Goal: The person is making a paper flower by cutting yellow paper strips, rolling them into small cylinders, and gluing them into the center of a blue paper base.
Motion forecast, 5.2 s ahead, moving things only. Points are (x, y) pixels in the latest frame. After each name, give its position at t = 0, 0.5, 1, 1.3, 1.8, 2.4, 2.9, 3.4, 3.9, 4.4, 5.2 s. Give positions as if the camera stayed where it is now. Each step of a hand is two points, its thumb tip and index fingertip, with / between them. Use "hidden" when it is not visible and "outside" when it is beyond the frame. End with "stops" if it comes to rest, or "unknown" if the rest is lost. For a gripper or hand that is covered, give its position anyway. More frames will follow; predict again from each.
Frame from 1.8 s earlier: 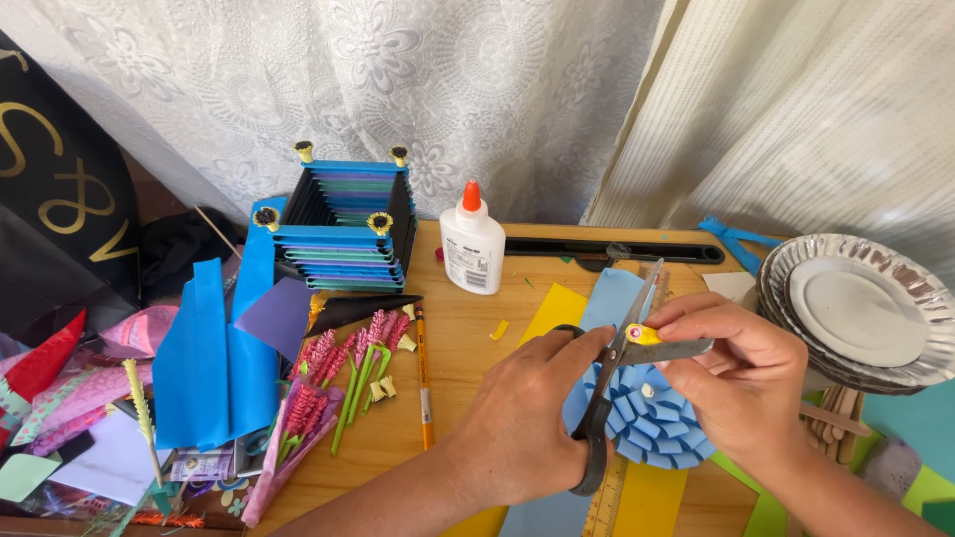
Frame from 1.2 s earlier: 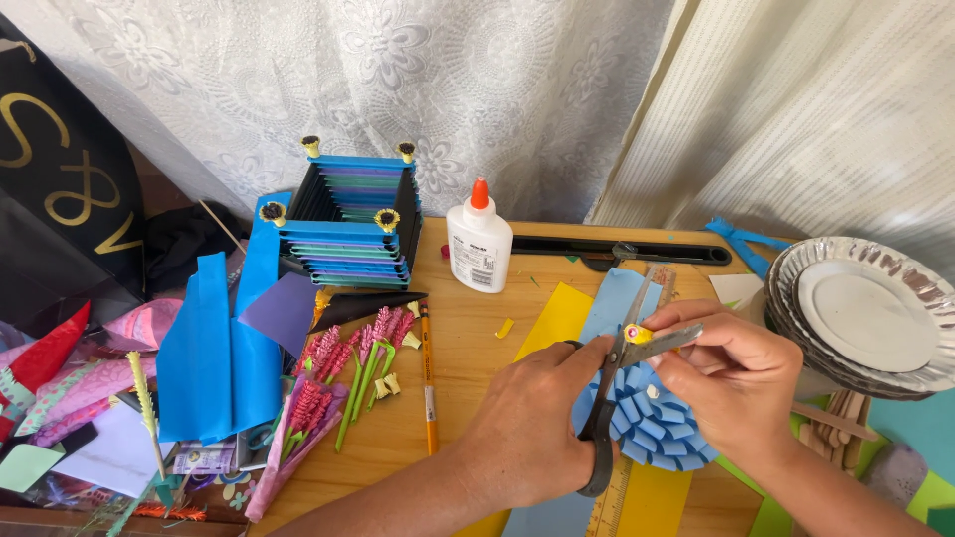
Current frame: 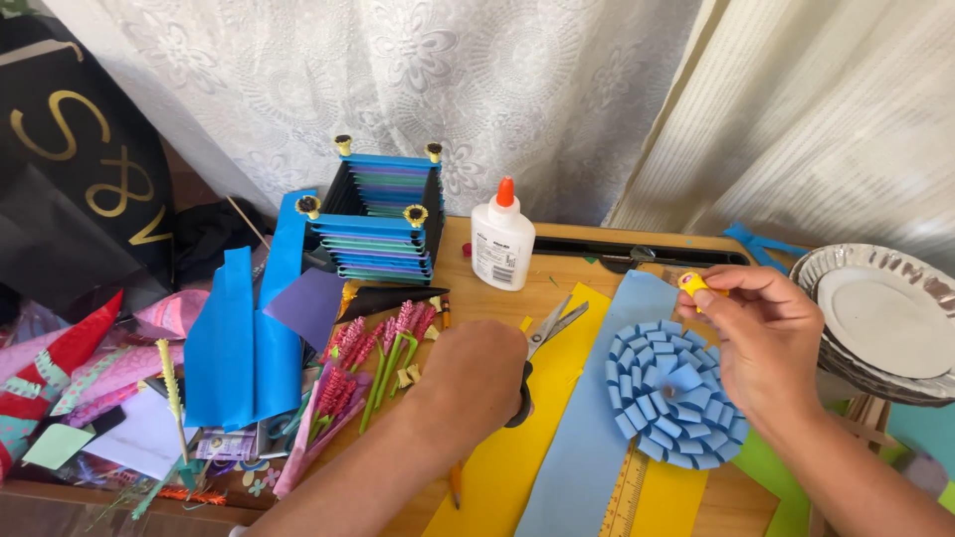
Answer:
black-handled scissors: (534, 340) (532, 347) (531, 349) (480, 357) stops
small yellow paper roll: (694, 286) (680, 300) (682, 306) (669, 321) (670, 327) (651, 351) (645, 359) (642, 364) (648, 366) (642, 375) (673, 333)
left hand: (517, 390)/(503, 367) (506, 391)/(509, 362) (497, 385)/(495, 386) (562, 329)/(545, 344) (536, 389)/(524, 368) (621, 365)/(631, 333) (621, 370)/(633, 342) (620, 369)/(631, 346) (619, 372)/(635, 351) (613, 380)/(626, 361) (530, 382)/(500, 354)
right hand: (697, 295)/(711, 286) (690, 307)/(691, 290) (699, 297)/(678, 285) (688, 312)/(669, 299) (682, 335)/(673, 314) (653, 381)/(658, 343) (650, 388)/(651, 354) (648, 393)/(648, 358) (645, 388)/(646, 361) (640, 398)/(637, 369) (678, 342)/(679, 328)

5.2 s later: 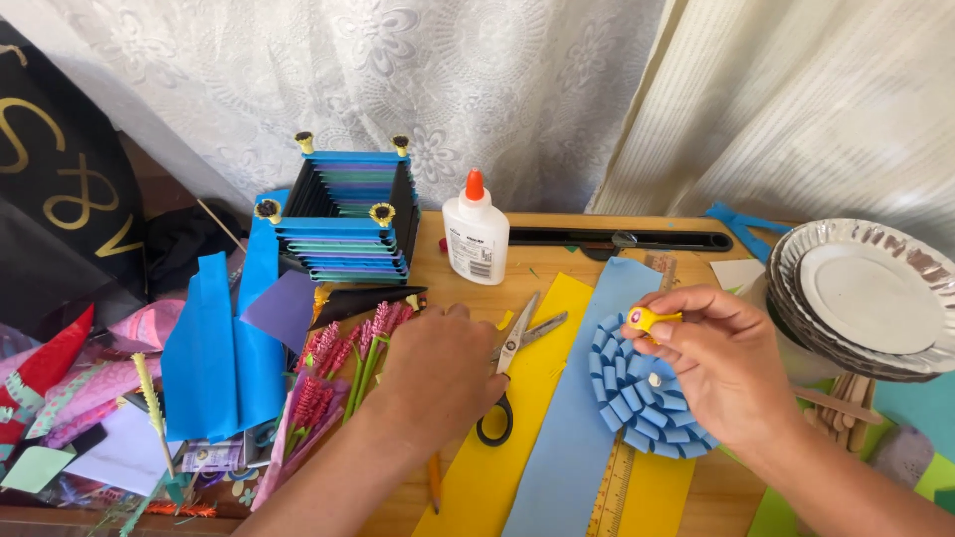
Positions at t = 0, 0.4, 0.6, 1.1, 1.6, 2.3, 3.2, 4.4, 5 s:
black-handled scissors: (507, 349) (515, 342) (511, 343) (503, 345) (591, 333) (612, 333) (623, 345) (615, 334) (615, 336)
small yellow paper roll: (652, 321) (671, 304) (674, 302) (681, 300) (684, 302) (654, 322) (653, 326) (661, 324) (661, 329)
left hand: (511, 378)/(480, 350) (504, 392)/(492, 354) (482, 394)/(485, 368) (474, 379)/(471, 376) (559, 396)/(586, 344) (578, 415)/(595, 309) (615, 431)/(640, 347) (580, 377)/(590, 304) (569, 381)/(589, 302)
right hand: (658, 329)/(658, 315) (679, 307)/(682, 289) (682, 301)/(686, 284) (688, 303)/(697, 286) (689, 299)/(699, 283) (667, 328)/(669, 311) (660, 328)/(676, 319) (672, 330)/(669, 309) (670, 336)/(680, 322)

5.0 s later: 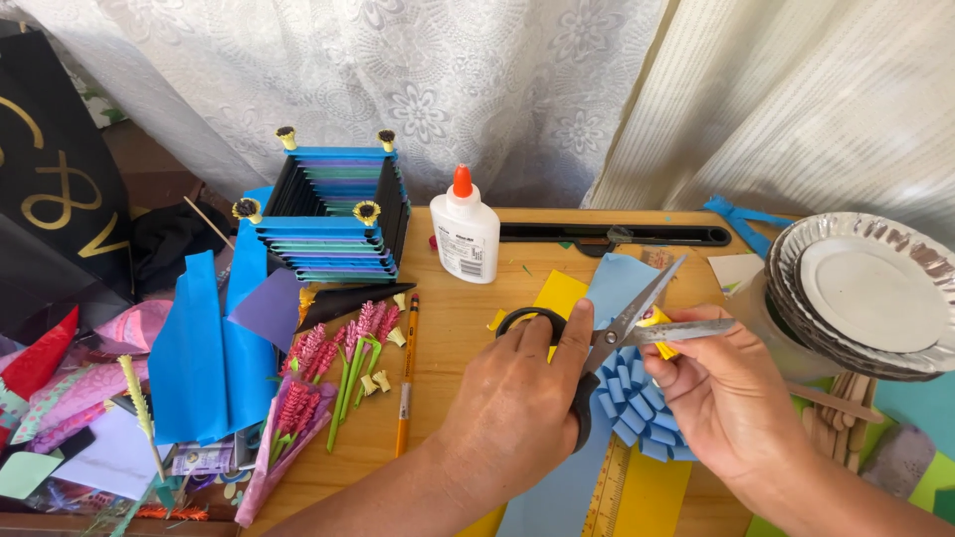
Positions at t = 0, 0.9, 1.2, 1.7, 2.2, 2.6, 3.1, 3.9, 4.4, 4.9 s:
black-handled scissors: (610, 337) (582, 317) (570, 308) (578, 309) (580, 313) (584, 326) (578, 318) (563, 306) (570, 297) (575, 299)
small yellow paper roll: (658, 328) (621, 302) (601, 290) (601, 287) (596, 278) (607, 277) (606, 278) (620, 269) (633, 264) (620, 282)
left hand: (564, 383)/(583, 302) (548, 385)/(555, 287) (542, 370)/(545, 283) (552, 382)/(556, 289) (573, 397)/(572, 375) (591, 404)/(607, 357) (569, 401)/(567, 296) (580, 383)/(584, 318) (536, 366)/(543, 269) (540, 360)/(545, 269)
right hand: (668, 335)/(677, 321) (627, 313)/(639, 298) (607, 304)/(630, 300) (603, 302)/(628, 300) (613, 279)/(621, 284) (611, 287)/(628, 296) (620, 279)/(629, 292) (618, 269)/(622, 300) (641, 266)/(650, 254) (629, 281)/(633, 268)

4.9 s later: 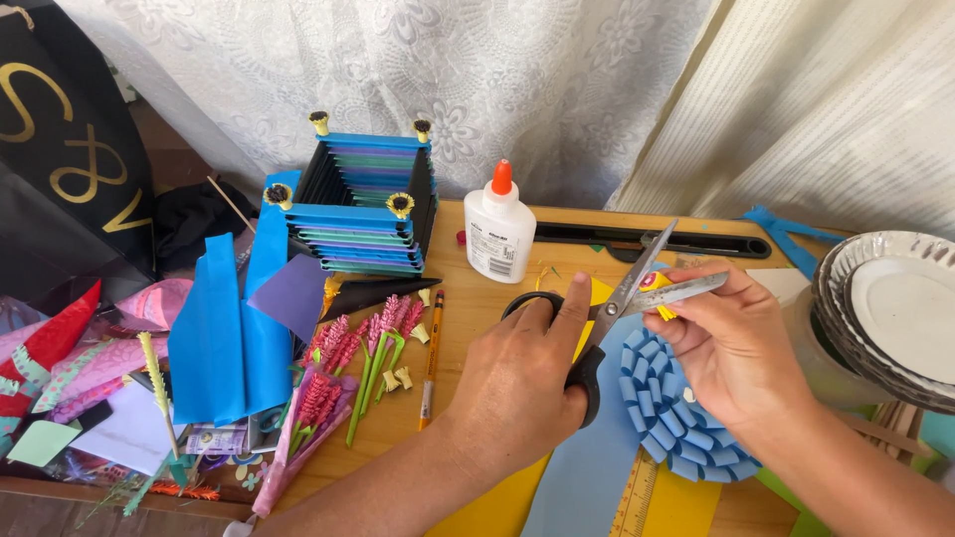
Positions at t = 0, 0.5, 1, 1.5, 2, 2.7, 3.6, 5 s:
black-handled scissors: (612, 309) (611, 321) (624, 306) (601, 310) (620, 336) (624, 330) (574, 296) (634, 332)
small yellow paper roll: (658, 292) (651, 304) (640, 311) (678, 290) (674, 299) (671, 307) (633, 349) (672, 290)
left hand: (571, 370)/(582, 275) (581, 380)/(586, 291) (576, 379)/(616, 300) (585, 406)/(609, 349) (620, 426)/(619, 310) (600, 419)/(623, 319) (620, 363)/(608, 279) (596, 418)/(616, 309)
right hand: (668, 292)/(673, 278) (663, 308)/(681, 309) (644, 305)/(665, 297) (685, 295)/(699, 279) (684, 309)/(700, 291) (676, 320)/(690, 301) (629, 359)/(647, 343) (685, 296)/(687, 311)

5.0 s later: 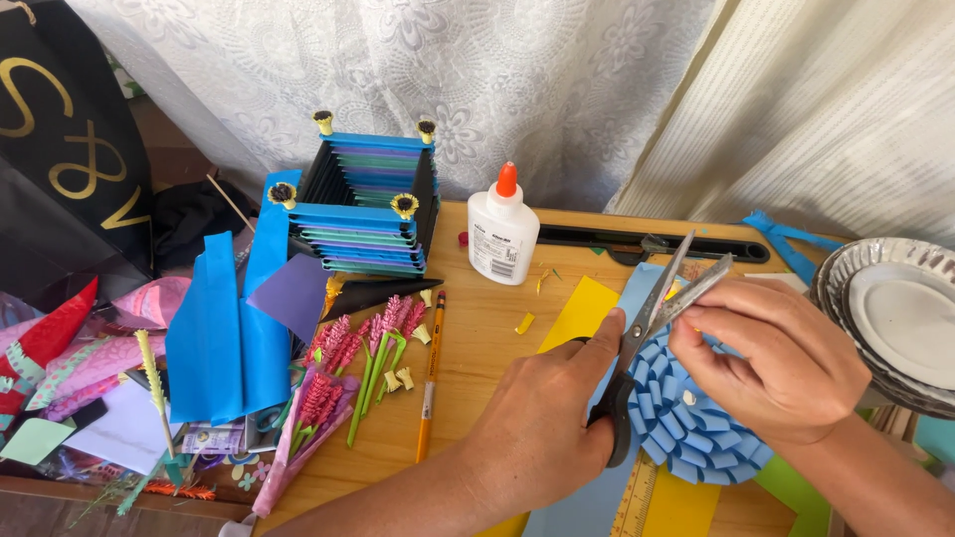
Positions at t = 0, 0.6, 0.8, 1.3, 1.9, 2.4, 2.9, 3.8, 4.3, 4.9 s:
black-handled scissors: (637, 333) (543, 320) (538, 339) (540, 340) (530, 353) stops
small yellow paper roll: (675, 292) (668, 282) (662, 291) (648, 297) (610, 313) (613, 317) (611, 328) (611, 328) (611, 328) (621, 308)
left hand: (597, 419)/(618, 311) (508, 373)/(517, 334) (488, 386)/(512, 347) (500, 377)/(513, 371) (617, 336)/(612, 318) (603, 332)/(607, 325) (595, 334)/(605, 330) (596, 332)/(591, 339) (598, 331)/(592, 340) (513, 240)/(448, 152)
right hand: (687, 298)/(689, 313) (669, 298)/(680, 272) (663, 298)/(671, 281) (671, 288)/(660, 281) (627, 335)/(630, 323) (618, 348)/(629, 329) (615, 351)/(627, 337) (622, 333)/(634, 309) (623, 333)/(635, 307) (633, 311)/(647, 286)

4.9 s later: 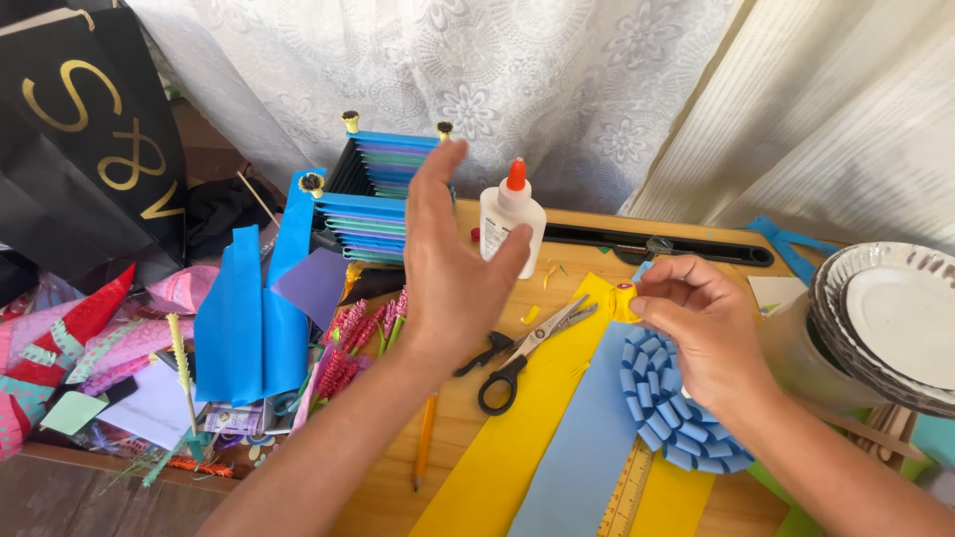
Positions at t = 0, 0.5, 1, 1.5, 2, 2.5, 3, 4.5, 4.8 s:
small yellow paper roll: (622, 301) (632, 288) (644, 283) (653, 277) (650, 282) (630, 305) (621, 318) stops
white glue bottle with orange tip: (512, 227) (512, 224) (520, 228) (556, 193) (526, 168) (528, 208) (531, 206) (545, 210) (541, 209)
left hand: (519, 230)/(460, 147) (531, 235)/(473, 145) (528, 254)/(500, 184) (557, 252)/(520, 236) (543, 201)/(516, 160) (558, 214)/(541, 177) (569, 223)/(539, 182) (588, 238)/(553, 179) (585, 238)/(544, 180)
right hand: (634, 305)/(648, 280) (640, 290)/(655, 267) (654, 284)/(666, 260) (662, 275)/(675, 252) (660, 285)/(675, 253) (638, 312)/(654, 273) (629, 319)/(643, 283) stops

